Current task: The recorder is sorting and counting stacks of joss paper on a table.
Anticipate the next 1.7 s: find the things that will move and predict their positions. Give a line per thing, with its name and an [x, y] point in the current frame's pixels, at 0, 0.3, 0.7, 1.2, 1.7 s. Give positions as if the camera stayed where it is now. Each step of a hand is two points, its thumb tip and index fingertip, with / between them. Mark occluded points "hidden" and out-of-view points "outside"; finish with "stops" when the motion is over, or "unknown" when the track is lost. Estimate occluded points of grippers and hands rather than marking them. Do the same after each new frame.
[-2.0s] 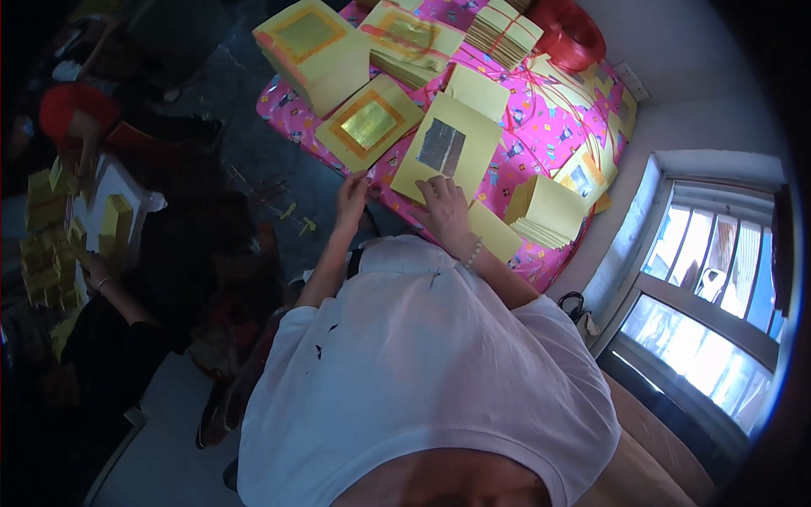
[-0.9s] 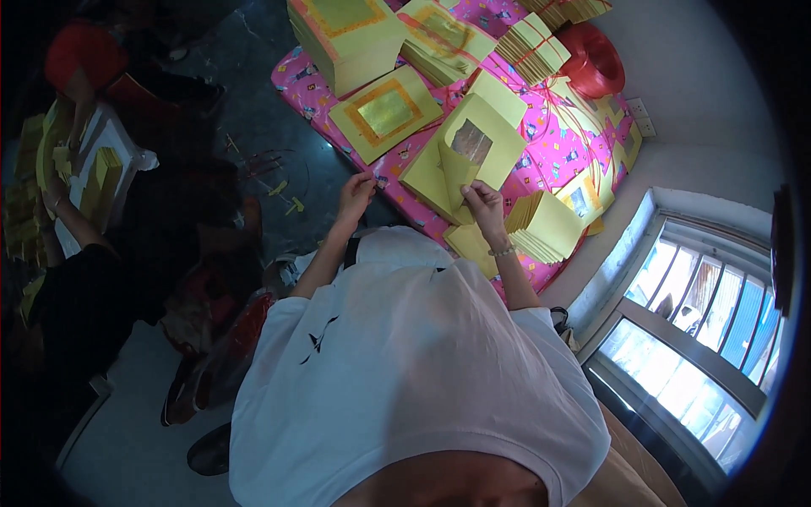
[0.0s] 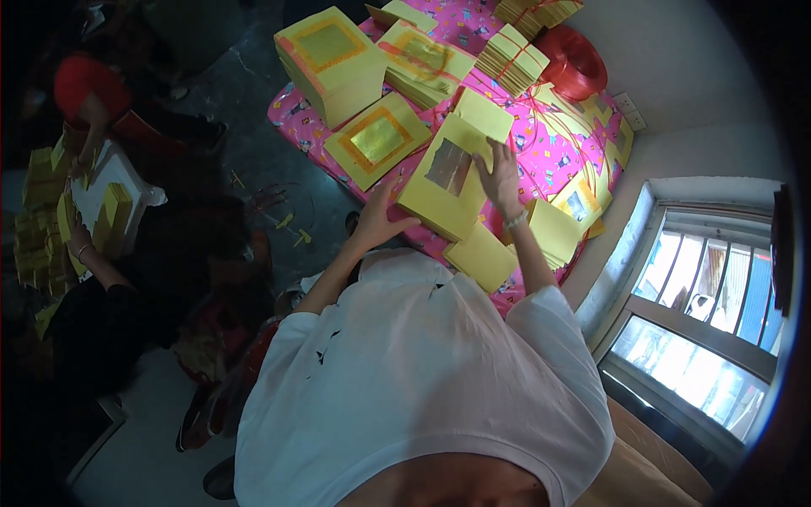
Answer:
left hand: [414, 217]/[398, 178] [427, 222]/[414, 169] [432, 220]/[421, 170] stops
right hand: [478, 156]/[491, 139] [483, 140]/[489, 136] stops

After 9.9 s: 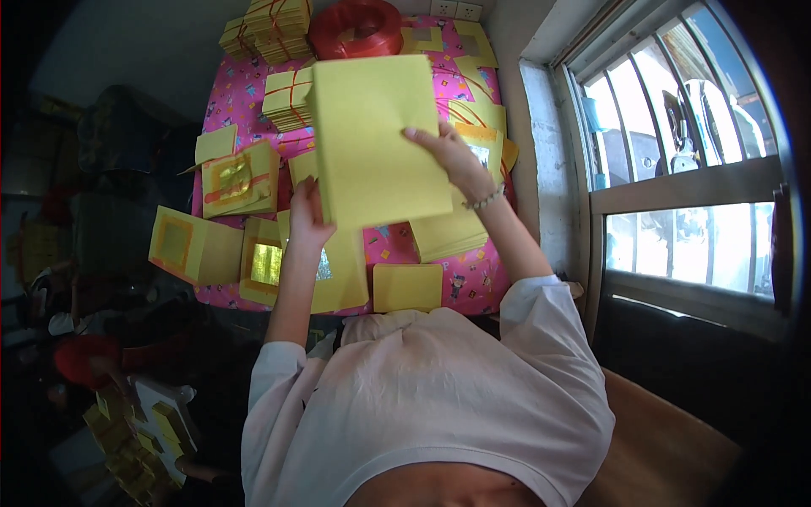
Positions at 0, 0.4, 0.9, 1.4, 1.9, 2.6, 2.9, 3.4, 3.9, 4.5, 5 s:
stack of plain yellow joss paper: [381, 139] [431, 107] [425, 135] stops
sheaf of plain yellow joss paper: hidden hidden hidden [456, 99] [446, 132] [444, 129] [467, 101] [453, 117] [449, 126] [462, 120] [444, 127]
right hand: [410, 133]/[405, 119] [453, 112]/[453, 108] [447, 141]/[465, 130] [472, 102]/[471, 99] [457, 126]/[461, 122] [466, 125]/[469, 122] [487, 110]/[484, 110] [473, 119]/[470, 118] [462, 125]/[472, 120] [470, 128]/[476, 123] [460, 129]/[472, 122]

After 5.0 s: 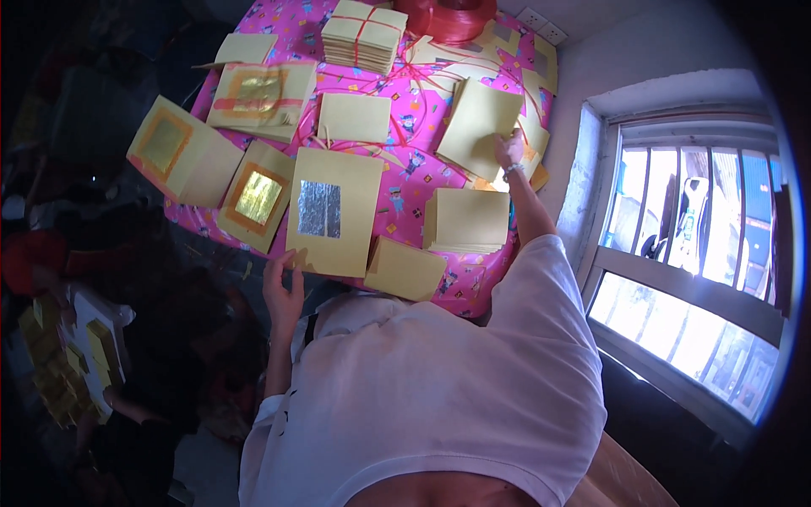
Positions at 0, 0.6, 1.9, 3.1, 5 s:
sheaf of plain yellow joss paper: [483, 125] [353, 188] [316, 201] [396, 125] [481, 128]
left hand: [298, 268]/[294, 252] [321, 188]/[323, 170] [286, 207]/[314, 198] [371, 118]/[358, 98] [304, 259]/[298, 243]
right hand: [498, 134]/[511, 132] [400, 202]/[410, 181] [494, 180]/[494, 158] [446, 154]/[437, 139] [458, 168]/[460, 155]

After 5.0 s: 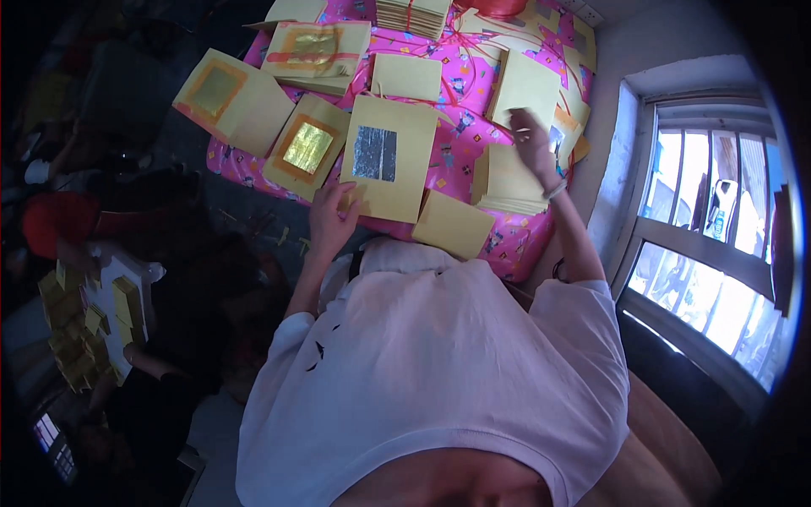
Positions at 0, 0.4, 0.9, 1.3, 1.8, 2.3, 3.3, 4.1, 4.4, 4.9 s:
left hand: [355, 203]/[351, 186] [377, 220]/[379, 196] [381, 207]/[376, 201] [379, 198]/[374, 194] [379, 202]/[375, 197] [379, 199]/[373, 195] [376, 198]/[376, 194] [376, 199]/[373, 195] [360, 192]/[362, 177] [349, 167]/[352, 160]
right hand: [508, 128]/[511, 115] [412, 226]/[412, 207] [416, 210]/[418, 204] [412, 225]/[414, 203] [413, 211]/[418, 202] [414, 199]/[417, 196] [415, 200]/[415, 197] [414, 195]/[419, 193] [419, 180]/[422, 180] [436, 145]/[425, 147]

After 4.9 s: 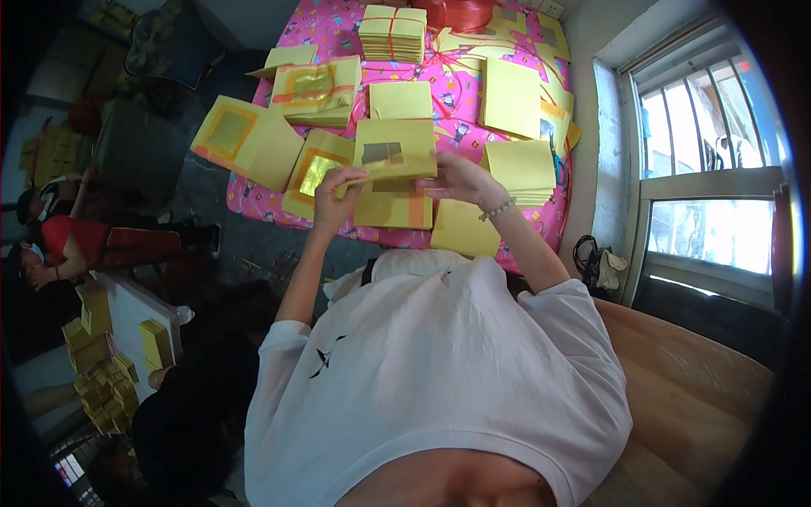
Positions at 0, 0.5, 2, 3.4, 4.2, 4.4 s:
left hand: [360, 184]/[362, 177] [363, 187]/[339, 153] [401, 175]/[405, 177] stops
right hand: [435, 152]/[426, 158] [429, 176]/[424, 165] [416, 190]/[418, 155] stops

